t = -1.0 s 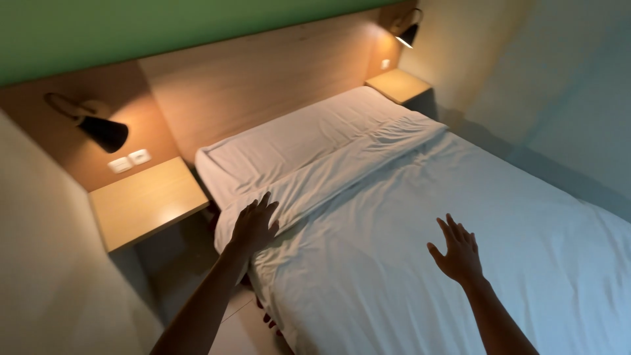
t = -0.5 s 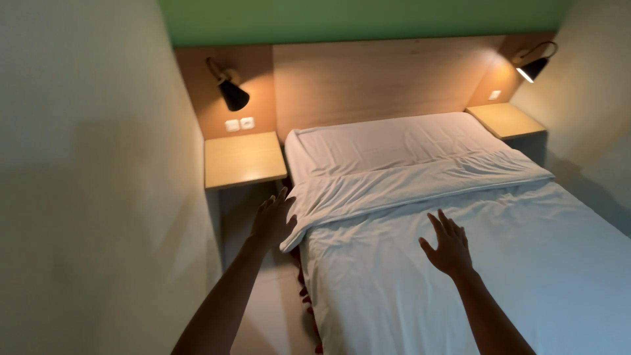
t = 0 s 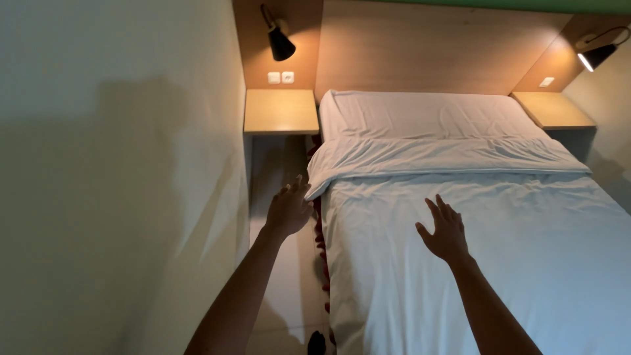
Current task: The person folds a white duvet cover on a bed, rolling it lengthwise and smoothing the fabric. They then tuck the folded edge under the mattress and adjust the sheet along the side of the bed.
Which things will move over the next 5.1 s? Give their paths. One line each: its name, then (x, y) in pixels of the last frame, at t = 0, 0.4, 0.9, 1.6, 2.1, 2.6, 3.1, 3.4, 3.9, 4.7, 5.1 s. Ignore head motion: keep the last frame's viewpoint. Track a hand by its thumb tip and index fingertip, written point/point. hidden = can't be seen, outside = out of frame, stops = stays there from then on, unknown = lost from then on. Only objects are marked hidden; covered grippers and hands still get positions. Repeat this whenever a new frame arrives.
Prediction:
white duvet cover: (483, 251) (483, 251) (483, 251) (483, 251) outside outside outside outside outside outside outside
left hand: (310, 204)/(309, 183) (312, 260)/(308, 236) outside/(372, 332) outside outside outside outside outside outside outside outside
right hand: (418, 224)/(428, 199) (437, 280)/(447, 251) outside outside outside outside outside outside outside outside outside

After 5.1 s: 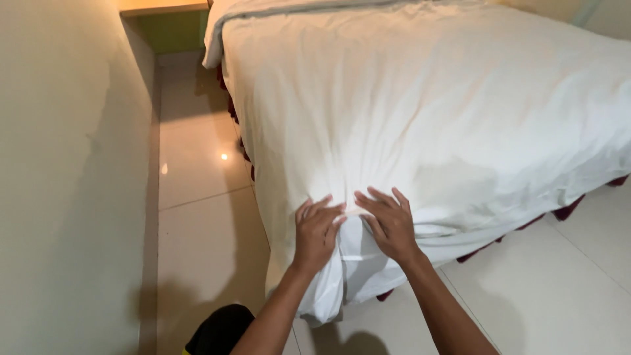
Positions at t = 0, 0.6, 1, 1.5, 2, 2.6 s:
white duvet cover: (399, 94) (400, 84) (391, 89) (390, 88) (385, 89) (380, 91)
left hand: (342, 217)/(345, 207) (357, 242)/(345, 211) (340, 228)/(347, 208) (335, 224)/(340, 209) (321, 247)/(308, 206) (295, 234)/(300, 212)
right hand: (365, 215)/(357, 201) (366, 217)/(357, 202) (380, 223)/(381, 191) (391, 211)/(382, 197) (379, 218)/(379, 197) (334, 227)/(323, 212)

